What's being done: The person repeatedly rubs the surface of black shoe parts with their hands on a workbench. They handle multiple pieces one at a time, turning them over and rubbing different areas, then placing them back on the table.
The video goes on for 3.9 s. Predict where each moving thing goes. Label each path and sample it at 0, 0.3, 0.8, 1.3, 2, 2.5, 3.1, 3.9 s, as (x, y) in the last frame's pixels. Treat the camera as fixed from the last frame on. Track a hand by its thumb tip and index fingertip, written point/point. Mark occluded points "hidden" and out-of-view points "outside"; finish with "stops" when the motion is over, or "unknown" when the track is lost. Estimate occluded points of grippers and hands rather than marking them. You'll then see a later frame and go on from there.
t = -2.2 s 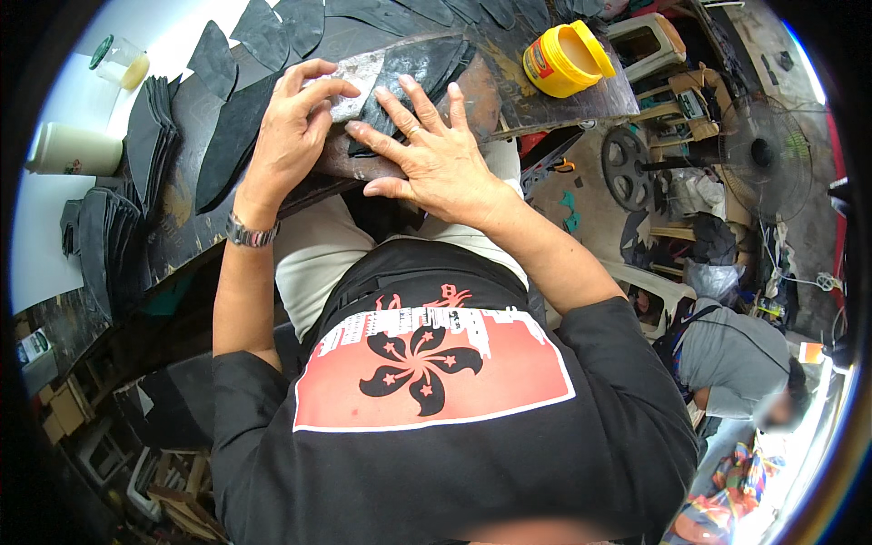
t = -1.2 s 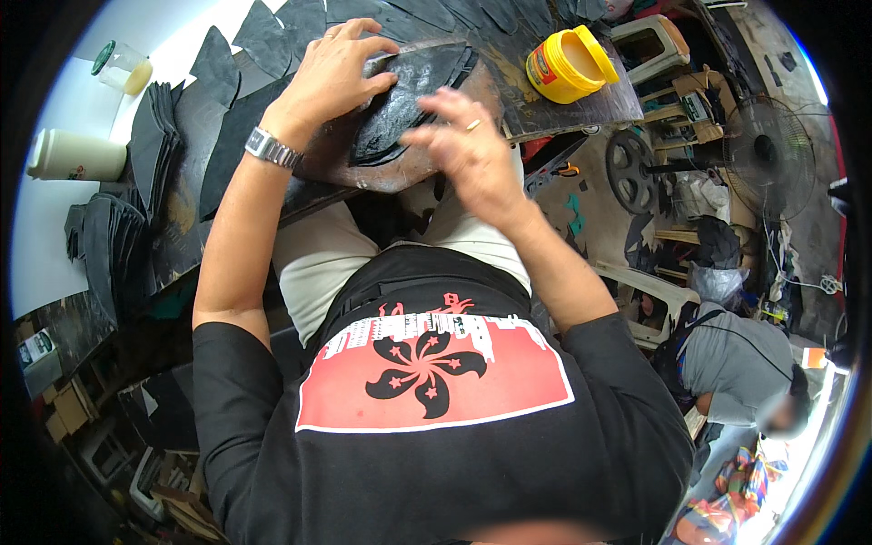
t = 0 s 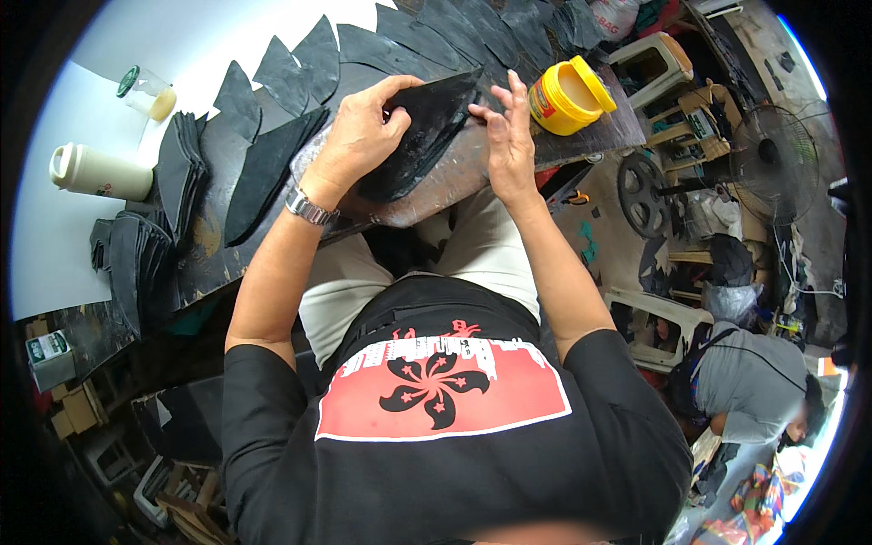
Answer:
black leather shoe piece: (420, 123) (389, 107) (405, 37) (422, 38) (423, 39) (427, 42) (421, 38) (421, 38)
left hand: (401, 108)/(414, 79) (367, 90)/(371, 62) (379, 26)/(372, 10) (392, 27)/outside (404, 39)/(386, 21) (398, 28)/(391, 14) (388, 33)/(396, 5) (381, 35)/outside
right hand: (491, 113)/(512, 75) (468, 136)/(504, 89) (467, 134)/(501, 93) (462, 136)/(500, 94) (470, 134)/(501, 93) (471, 132)/(502, 93) (465, 133)/(502, 93) (461, 133)/(501, 92)

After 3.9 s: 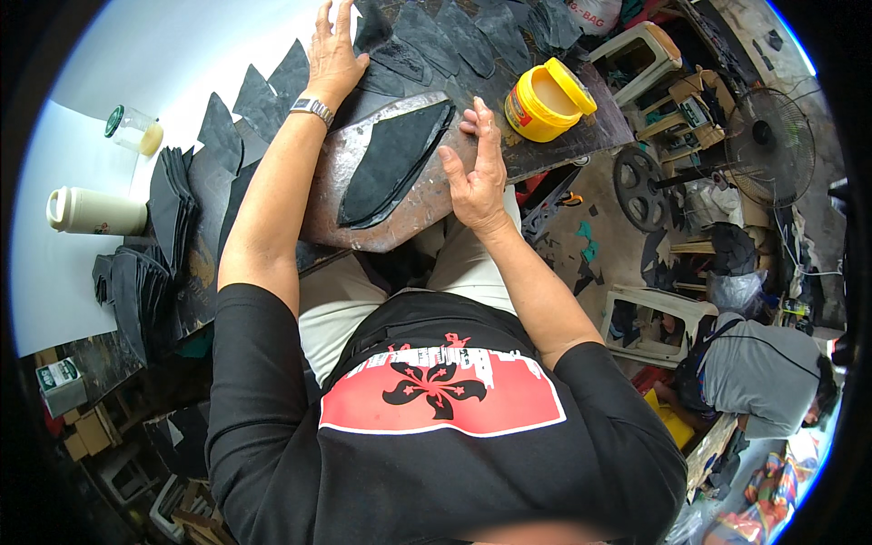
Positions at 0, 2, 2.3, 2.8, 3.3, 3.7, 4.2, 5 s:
black leather shoe piece: (394, 159) (381, 172) (385, 160) stops
left hand: (356, 54)/(341, 2) (388, 226)/(351, 150) (373, 213)/(358, 161) (380, 222)/(370, 184) (363, 225)/(364, 195) (365, 219)/(363, 195) (374, 215)/(370, 193) (366, 208)/(365, 182)
right hand: (438, 150)/(476, 104) (462, 144)/(473, 74) (457, 130)/(431, 72) (510, 118)/(515, 97) (540, 104)/(562, 107) (546, 163)/(561, 145) (449, 130)/(444, 107) (435, 150)/(447, 109)

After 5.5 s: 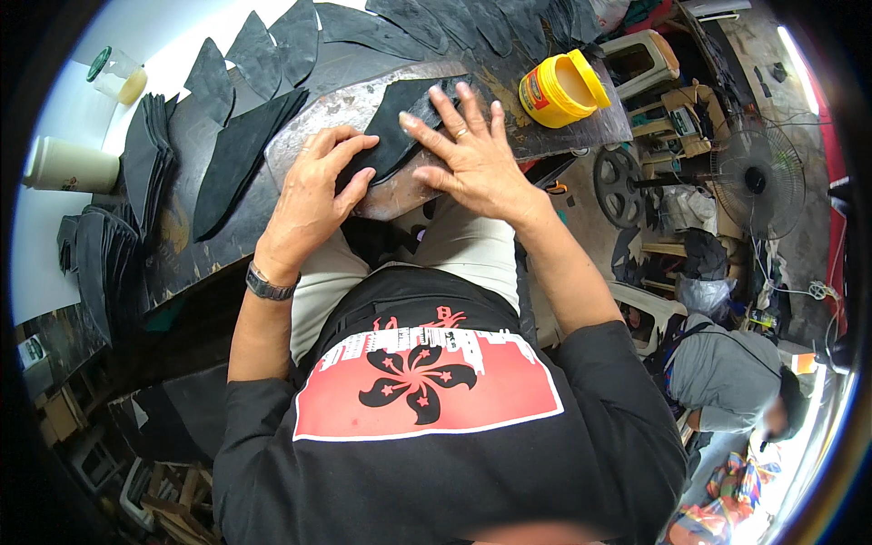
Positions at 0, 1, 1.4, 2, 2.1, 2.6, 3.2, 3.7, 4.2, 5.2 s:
left hand: (363, 173)/(372, 140) (362, 183)/(368, 154) (366, 183)/(363, 159) (366, 181)/(360, 162) (366, 182)/(360, 162) (367, 180)/(359, 160) (368, 181)/(356, 167) (348, 168)/(343, 131) (367, 103)/(385, 95) (392, 102)/(395, 71)
right hand: (413, 178)/(403, 124) (394, 153)/(419, 78) (387, 164)/(386, 98) (384, 190)/(372, 125) (384, 193)/(375, 137) (554, 100)/(575, 96) (383, 190)/(384, 143) (374, 205)/(367, 135) (368, 219)/(350, 168) (370, 234)/(369, 159)

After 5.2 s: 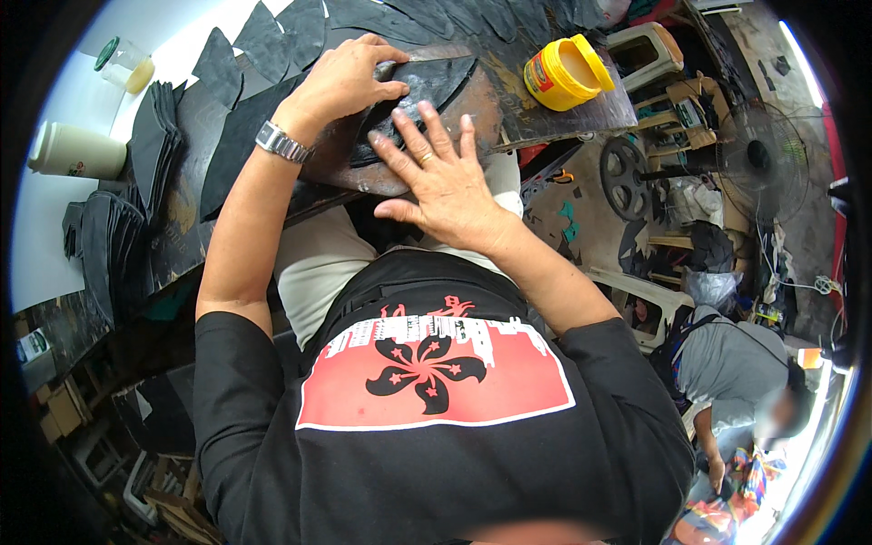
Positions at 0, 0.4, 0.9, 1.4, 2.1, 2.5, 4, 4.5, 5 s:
black leather shoe piece: (416, 98) (416, 98) (408, 108) (419, 94) (374, 9) (381, 21) stops
left hand: (399, 86)/(401, 57) (399, 87)/(402, 57) (415, 77)/(433, 43) (428, 84)/(442, 70) outside outside (381, 161)/(380, 135) (381, 161)/(377, 137) (367, 158)/(372, 138)
right hand: (378, 213)/(376, 140) (444, 96)/(464, 63) (427, 112)/(457, 63) (537, 72)/(524, 38) (485, 83)/(490, 37) (484, 85)/(491, 36) (542, 95)/(543, 95) (435, 99)/(472, 56) (445, 103)/(449, 57)

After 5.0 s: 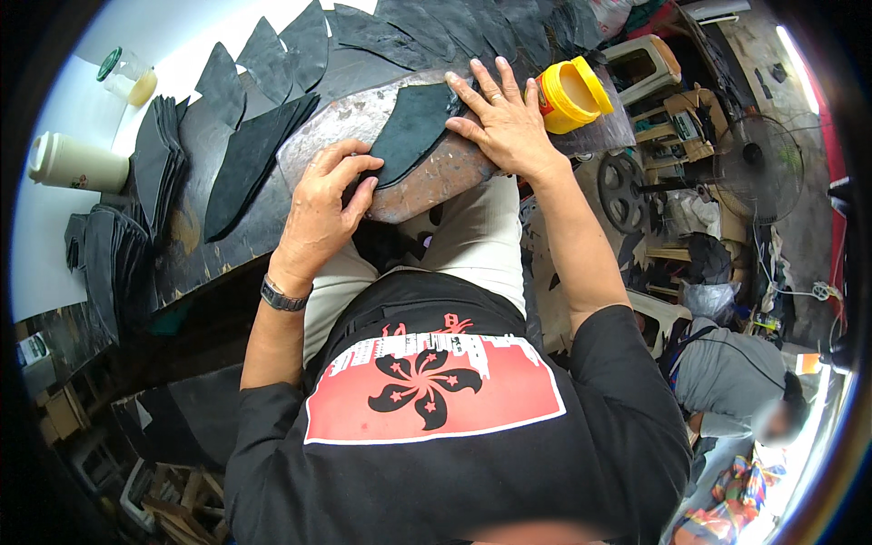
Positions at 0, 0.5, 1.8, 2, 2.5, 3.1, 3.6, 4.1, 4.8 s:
left hand: (369, 183)/(374, 163) (370, 184)/(372, 166) (370, 184)/(374, 166) (370, 184)/(372, 166) (370, 184)/(372, 166) (370, 184)/(371, 166) (348, 151)/(369, 117) (373, 91)/(399, 86) (394, 109)/(400, 91)
right hand: (446, 126)/(451, 79) (414, 194)/(400, 149) (414, 139)/(432, 78) (405, 143)/(402, 90) (408, 157)/(408, 103) (408, 159)/(394, 108) (394, 207)/(374, 160) unknown

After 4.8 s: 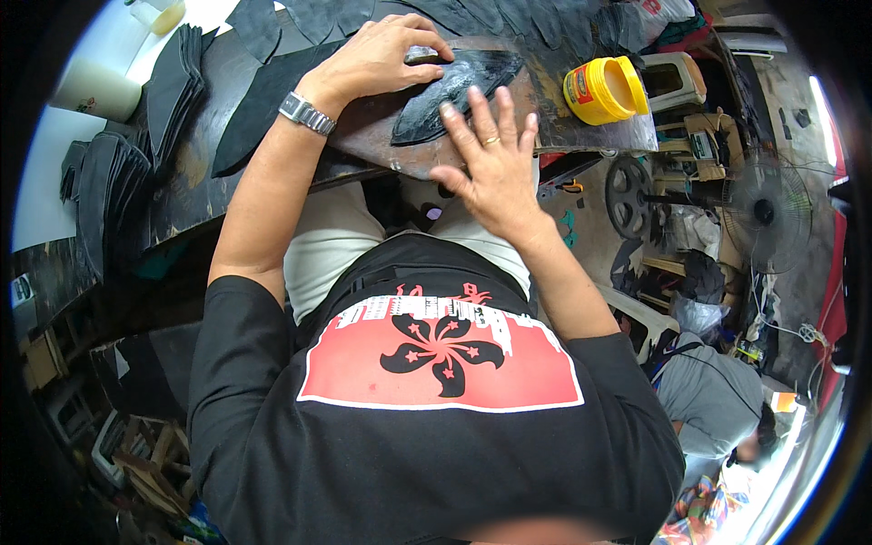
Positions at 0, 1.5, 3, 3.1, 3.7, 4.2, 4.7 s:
black leather shoe piece: (448, 91) (448, 91) outside outside outside outside outside
left hand: (433, 69)/(442, 53) (440, 68)/(457, 39) outside outside outside (422, 141)/(418, 89) (420, 143)/(419, 110)
right hand: (425, 176)/(442, 112) (474, 96)/(502, 56) (514, 75)/(561, 47) (505, 78)/(556, 47) (516, 74)/(549, 43) (528, 96)/(538, 79) (592, 87)/(599, 99)

